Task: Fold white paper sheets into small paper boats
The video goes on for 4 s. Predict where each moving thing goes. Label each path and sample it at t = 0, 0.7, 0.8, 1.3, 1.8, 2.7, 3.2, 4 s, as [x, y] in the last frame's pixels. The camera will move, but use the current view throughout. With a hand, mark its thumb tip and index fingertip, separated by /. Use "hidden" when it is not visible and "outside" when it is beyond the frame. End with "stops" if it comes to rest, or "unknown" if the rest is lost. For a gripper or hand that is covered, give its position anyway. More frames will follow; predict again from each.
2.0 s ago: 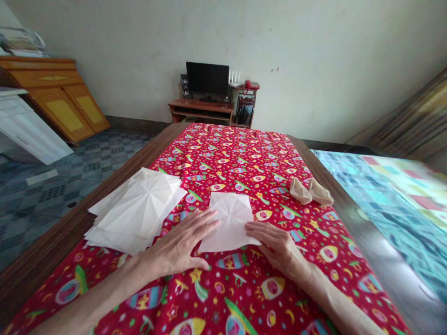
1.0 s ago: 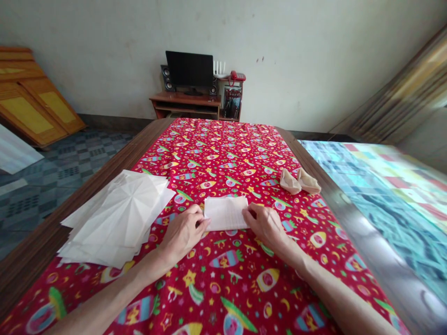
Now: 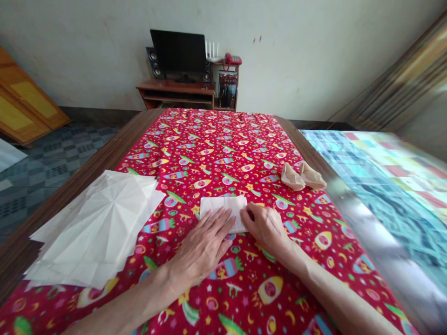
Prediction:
white paper sheet: [225, 210] [226, 209] [224, 207] [226, 213] [225, 216] [224, 210] [233, 229] [241, 228]
left hand: [231, 241]/[237, 219] [232, 242]/[238, 221] [231, 242]/[237, 223] [229, 245]/[241, 228] [195, 250]/[210, 234] [209, 234]/[218, 228] [210, 235]/[225, 230] [226, 239]/[229, 239]
right hand: [245, 211]/[250, 221] [247, 215]/[244, 199] [239, 234]/[228, 214] [243, 267]/[239, 232] [249, 261]/[242, 233] [223, 237]/[221, 237] [256, 242]/[243, 235] [261, 252]/[257, 255]

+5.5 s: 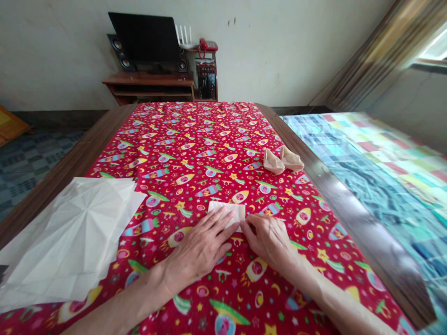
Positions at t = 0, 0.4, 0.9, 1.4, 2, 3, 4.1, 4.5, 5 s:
white paper sheet: [230, 213] [229, 213] [228, 215] [230, 217] [227, 217] [213, 202] [212, 201] [213, 203] [215, 203]
left hand: [228, 242]/[241, 224] [231, 246]/[241, 226] [213, 246]/[225, 227] [226, 234]/[234, 212] [213, 226]/[219, 206] [204, 225]/[211, 221] [205, 216]/[202, 225] [206, 223]/[205, 229] [205, 218]/[197, 226]
right hand: [245, 222]/[251, 232] [245, 227]/[242, 223] [244, 262]/[237, 229] [239, 230]/[236, 211] [238, 227]/[248, 228] [225, 217]/[227, 223] [229, 224]/[223, 215] [226, 221]/[227, 224] [229, 226]/[223, 224]

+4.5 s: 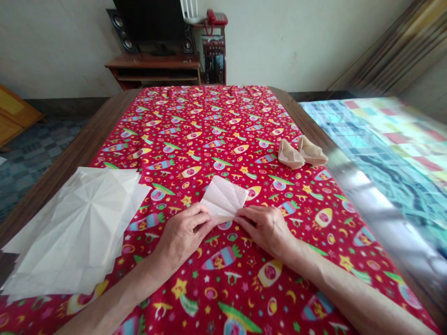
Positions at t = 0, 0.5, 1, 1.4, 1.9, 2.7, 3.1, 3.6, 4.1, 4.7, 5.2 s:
white paper sheet: [222, 199] [224, 199] [224, 199] [224, 198] [222, 202] [224, 200] [227, 208] [221, 210] [218, 206] stops
left hand: [214, 220]/[213, 227] [214, 214]/[205, 223] [212, 215]/[211, 201] [214, 229]/[233, 216] [207, 247]/[219, 223] [205, 232]/[223, 221] [201, 207]/[215, 201] [186, 239]/[215, 220] [191, 236]/[213, 220] [198, 241]/[217, 224] [198, 242]/[220, 225]
right hand: [237, 219]/[237, 221] [240, 225]/[232, 222] [235, 227]/[233, 223] [235, 227]/[235, 223] [234, 226]/[233, 221] [256, 201]/[242, 190] [241, 230]/[235, 227] [233, 242]/[226, 241] [228, 213]/[237, 220] [228, 211]/[236, 217] [227, 212]/[235, 216]

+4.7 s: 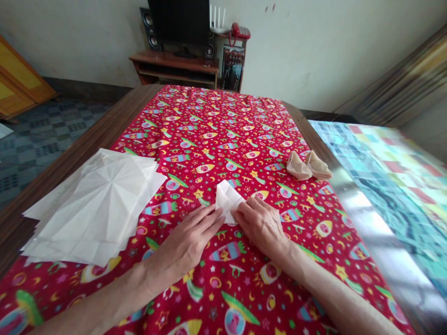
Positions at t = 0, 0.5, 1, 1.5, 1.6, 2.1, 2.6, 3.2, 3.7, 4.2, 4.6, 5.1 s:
white paper sheet: [228, 201] [228, 200] [231, 201] [234, 206] stops
left hand: [206, 233]/[225, 220] [206, 234]/[228, 222] [205, 235]/[228, 223] [198, 238]/[226, 226] [203, 234]/[226, 226] [229, 210]/[240, 185] [227, 211]/[240, 183] [229, 203]/[225, 197] [217, 204]/[218, 207] [227, 225]/[240, 209] [234, 233]/[243, 210] [209, 226]/[222, 209]
right hand: [236, 210]/[242, 217] [235, 210]/[242, 215] [227, 248]/[223, 220] [254, 247]/[244, 229] [253, 241]/[244, 231] [248, 219]/[256, 210] [248, 220]/[251, 214] [246, 205]/[248, 203] [253, 210]/[247, 208] [254, 217]/[247, 209] [248, 240]/[243, 210] [264, 231]/[255, 211]

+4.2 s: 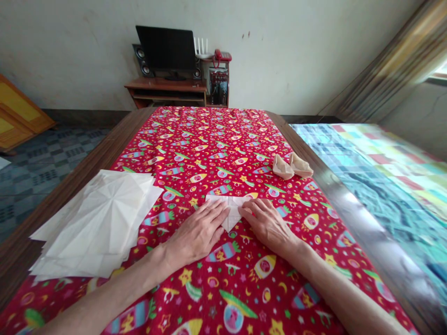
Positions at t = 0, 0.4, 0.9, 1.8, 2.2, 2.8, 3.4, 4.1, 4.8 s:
white paper sheet: [230, 210] [230, 210] [229, 210] [229, 212] [229, 193] [225, 206] [224, 203] [223, 200] [224, 204]
left hand: [221, 228]/[232, 211] [228, 234]/[235, 212] [205, 230]/[216, 213] [219, 213]/[212, 209] [216, 191]/[216, 195] [209, 213]/[210, 216] [207, 203]/[202, 209] [231, 233]/[238, 212] [209, 232]/[218, 212]
right hand: [245, 217]/[239, 211] [241, 239]/[235, 212] [255, 229]/[246, 212] [242, 210]/[243, 202] [249, 198]/[242, 198] [244, 218]/[240, 219] [242, 204]/[247, 212] [243, 206]/[239, 198] [245, 232]/[235, 216]

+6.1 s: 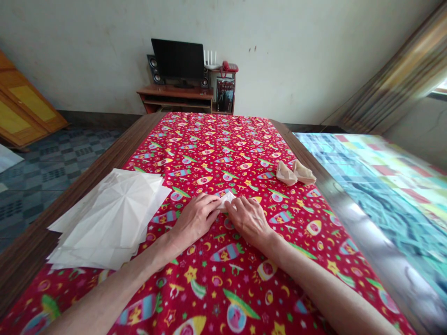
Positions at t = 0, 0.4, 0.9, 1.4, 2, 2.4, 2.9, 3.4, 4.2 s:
white paper sheet: [226, 199] [220, 196] [225, 206] [227, 216] [227, 218] stops
left hand: [220, 209]/[225, 205] [225, 204]/[218, 181] [212, 201]/[218, 181] [216, 211]/[227, 203] [214, 217]/[227, 206] [218, 219]/[229, 208] [216, 219]/[222, 219] [215, 219]/[213, 223] [216, 215]/[211, 219]
right hand: [232, 210]/[228, 208] [230, 202]/[229, 203] [238, 201]/[236, 203] [236, 211]/[231, 207] [241, 219]/[232, 208] [240, 218]/[232, 208] [240, 222]/[234, 220] [238, 219]/[237, 220] [242, 218]/[240, 212]

